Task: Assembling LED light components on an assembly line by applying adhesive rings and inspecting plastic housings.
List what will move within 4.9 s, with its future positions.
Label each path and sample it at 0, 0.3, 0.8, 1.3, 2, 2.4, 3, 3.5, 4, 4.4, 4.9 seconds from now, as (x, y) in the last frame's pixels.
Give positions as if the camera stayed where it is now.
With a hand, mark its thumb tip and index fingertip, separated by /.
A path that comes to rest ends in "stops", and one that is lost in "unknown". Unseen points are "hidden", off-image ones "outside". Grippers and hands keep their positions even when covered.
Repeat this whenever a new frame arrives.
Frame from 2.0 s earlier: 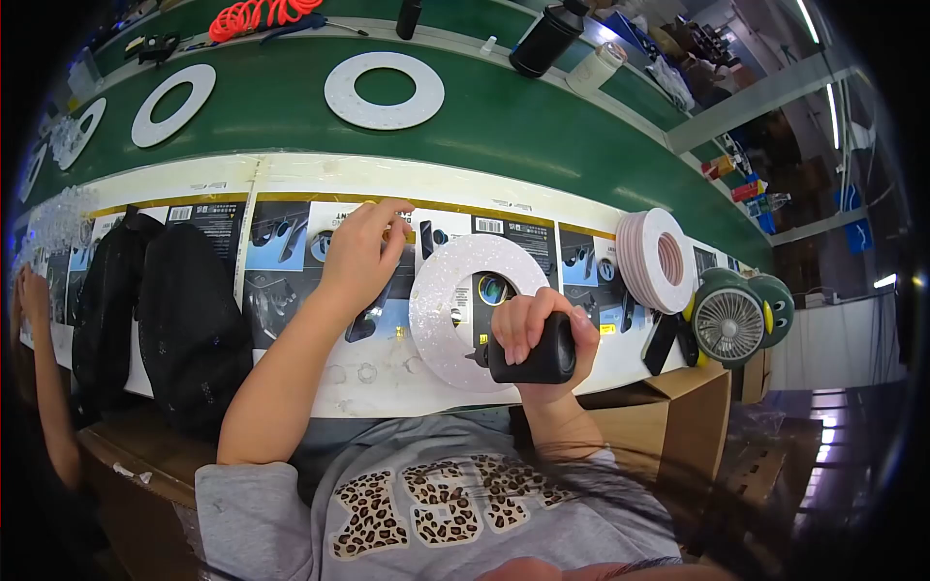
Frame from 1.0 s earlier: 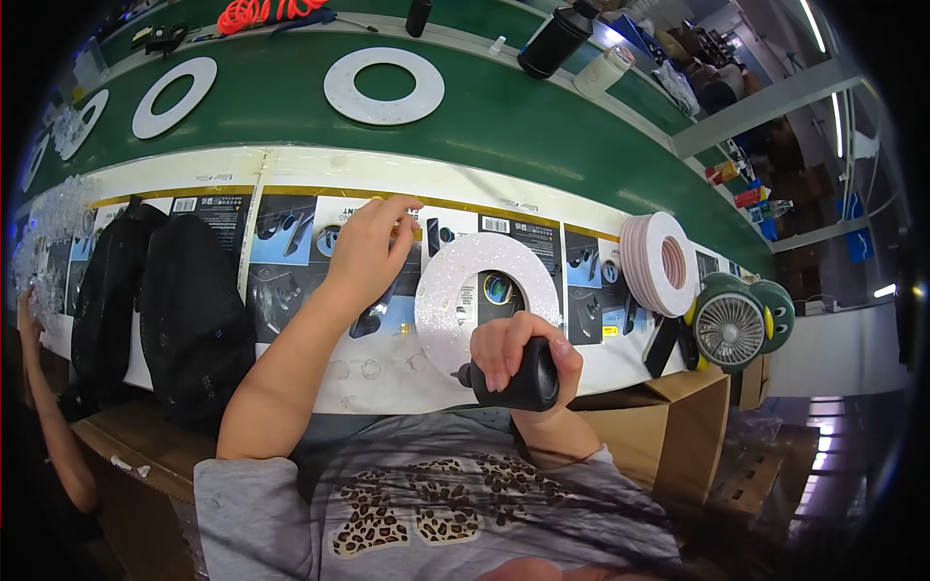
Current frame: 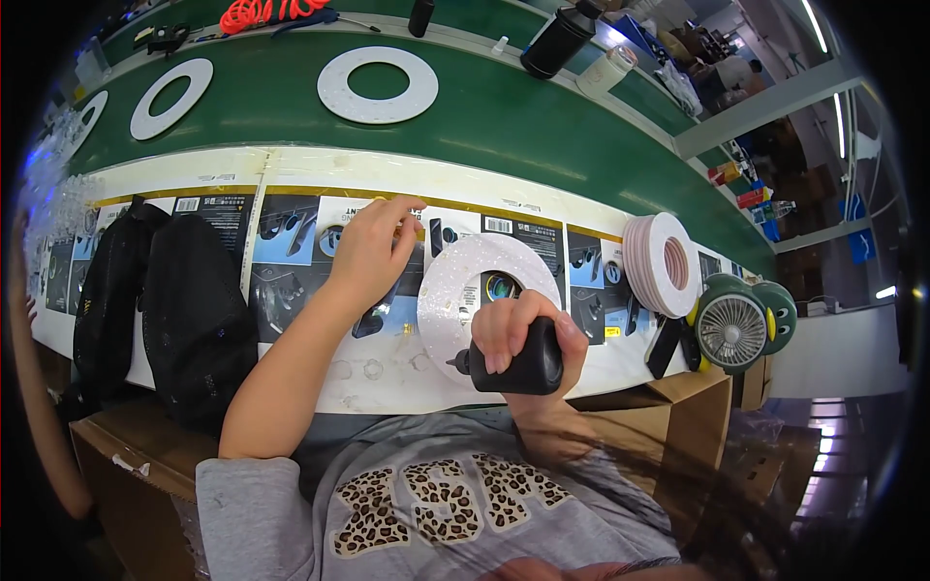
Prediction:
black glue bottle: (513, 359) (505, 356) (500, 355) (553, 348) (573, 361) (578, 359) (589, 358) (595, 370) (601, 382) stops
right hand: (575, 318)/(520, 350) (563, 314)/(510, 348) (554, 311)/(504, 347) (618, 302)/(569, 336) (627, 327)/(584, 354) (632, 322)/(590, 350) (645, 328)/(602, 351) unknown

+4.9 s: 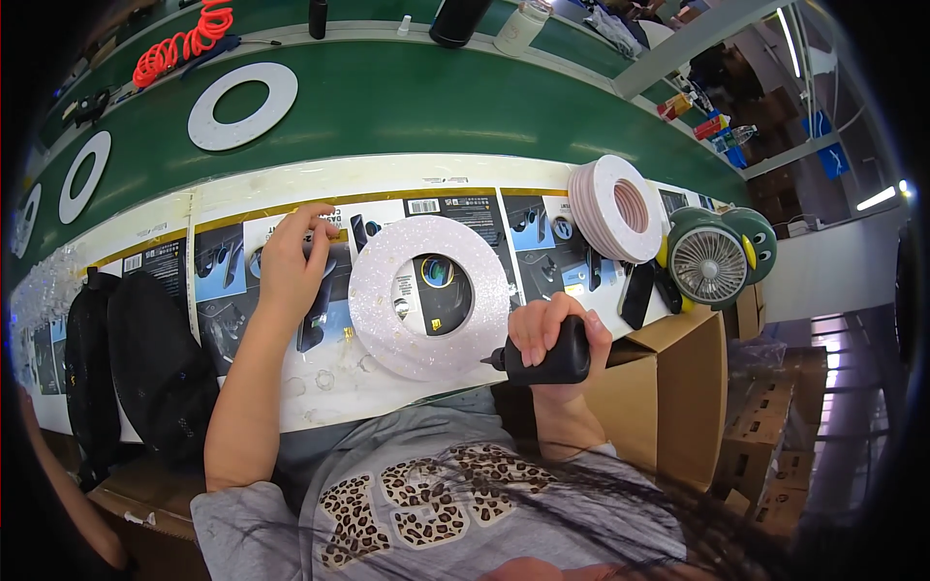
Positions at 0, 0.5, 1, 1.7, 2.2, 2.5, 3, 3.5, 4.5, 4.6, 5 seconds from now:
black glue bottle: (545, 354) (532, 367) (540, 356) (550, 342) (590, 317) (595, 320) (585, 294) (488, 180) (478, 178) (483, 176) (496, 184)
flat white ring: (430, 296) (430, 296) (430, 296) (430, 296) (435, 293) (459, 132) (454, 97) stops

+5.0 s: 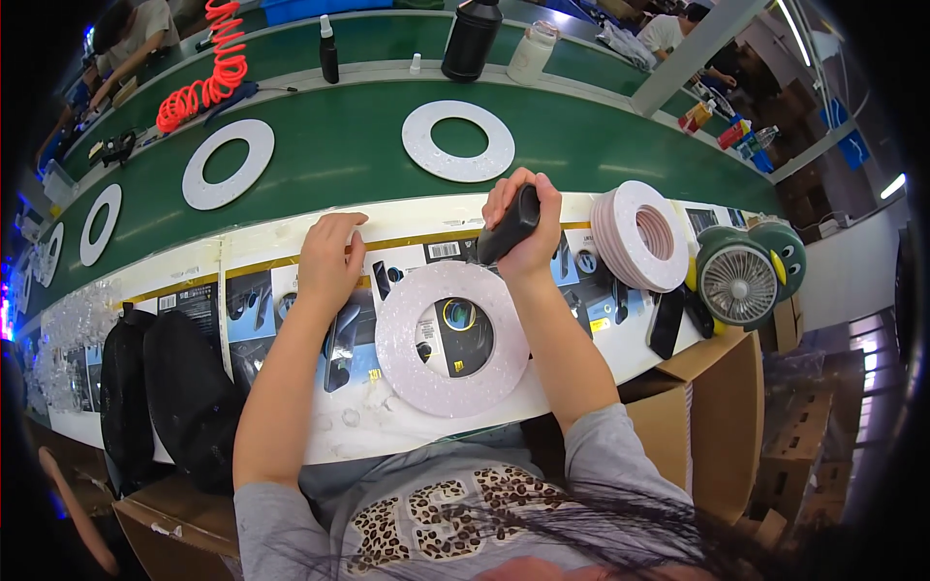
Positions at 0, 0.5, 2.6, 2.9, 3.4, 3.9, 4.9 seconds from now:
black glue bottle: (509, 227) (509, 227) (487, 250) (486, 249) (538, 244) (545, 275) (572, 272)
right hand: (544, 174)/(510, 205) (542, 175)/(509, 208) (517, 189)/(485, 228) (514, 189)/(483, 228) (583, 184)/(544, 217) (583, 225)/(549, 255) (618, 232)/(582, 252)

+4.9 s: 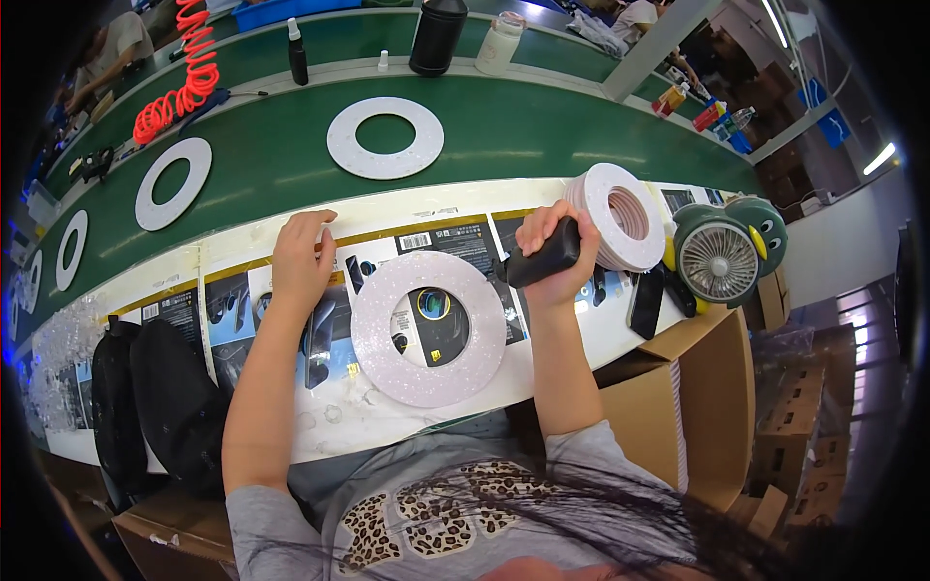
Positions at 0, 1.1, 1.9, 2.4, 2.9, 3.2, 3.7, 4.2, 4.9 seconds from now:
black glue bottle: (543, 256) (550, 263) (551, 265) (529, 281) (525, 280) (547, 302) (536, 322) (536, 319) (552, 320)
right hand: (587, 213)/(552, 235) (595, 217)/(560, 242) (594, 222)/(558, 245) (570, 232)/(536, 262) (568, 232)/(530, 261) (596, 254)/(557, 283) (581, 275)/(545, 306) (581, 272)/(544, 303) (600, 271)/(563, 302)

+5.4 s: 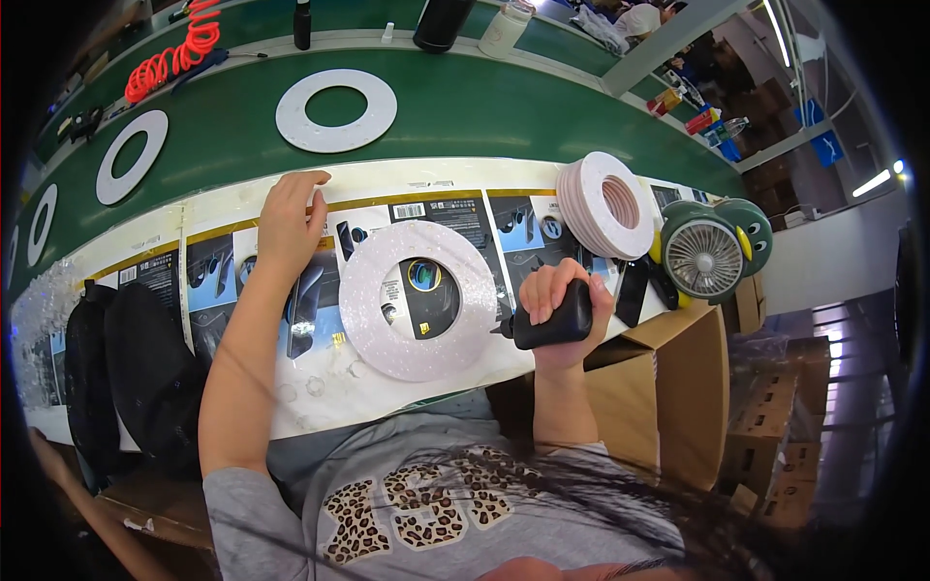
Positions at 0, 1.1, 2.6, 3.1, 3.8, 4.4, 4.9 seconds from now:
black glue bottle: (551, 317) (564, 314) (531, 339) (521, 344) (557, 288) (517, 180) (559, 184)
flat white ring: (418, 301) (418, 301) (418, 301) (418, 301) (418, 301) (410, 294) (431, 118)
right hand: (601, 275)/(561, 303) (617, 274)/(576, 300) (585, 289)/(542, 324) (558, 296)/(521, 333) (591, 237)/(575, 262) (562, 165)/(537, 162) (607, 177)/(576, 174)

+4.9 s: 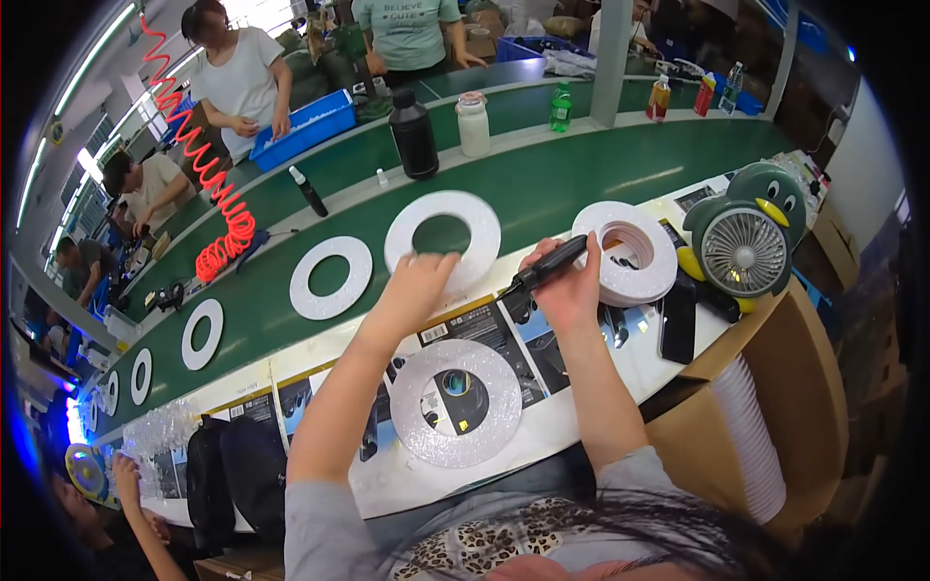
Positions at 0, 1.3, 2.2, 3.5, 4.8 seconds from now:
black glue bottle: (551, 263) (524, 262) (515, 283) (499, 292) (492, 294)
flat white ring: (442, 241) (461, 208) stops
flat white ring: (455, 402) (453, 344) (469, 354) stops
left hand: (450, 299)/(455, 260) (439, 404)/(461, 373) (479, 420)/(488, 385) (477, 423)/(492, 391) (480, 421)/(494, 390)
right hand: (593, 233)/(562, 246) (539, 248)/(528, 242) (510, 268)/(513, 256) (486, 290)/(498, 269) (481, 290)/(489, 271)

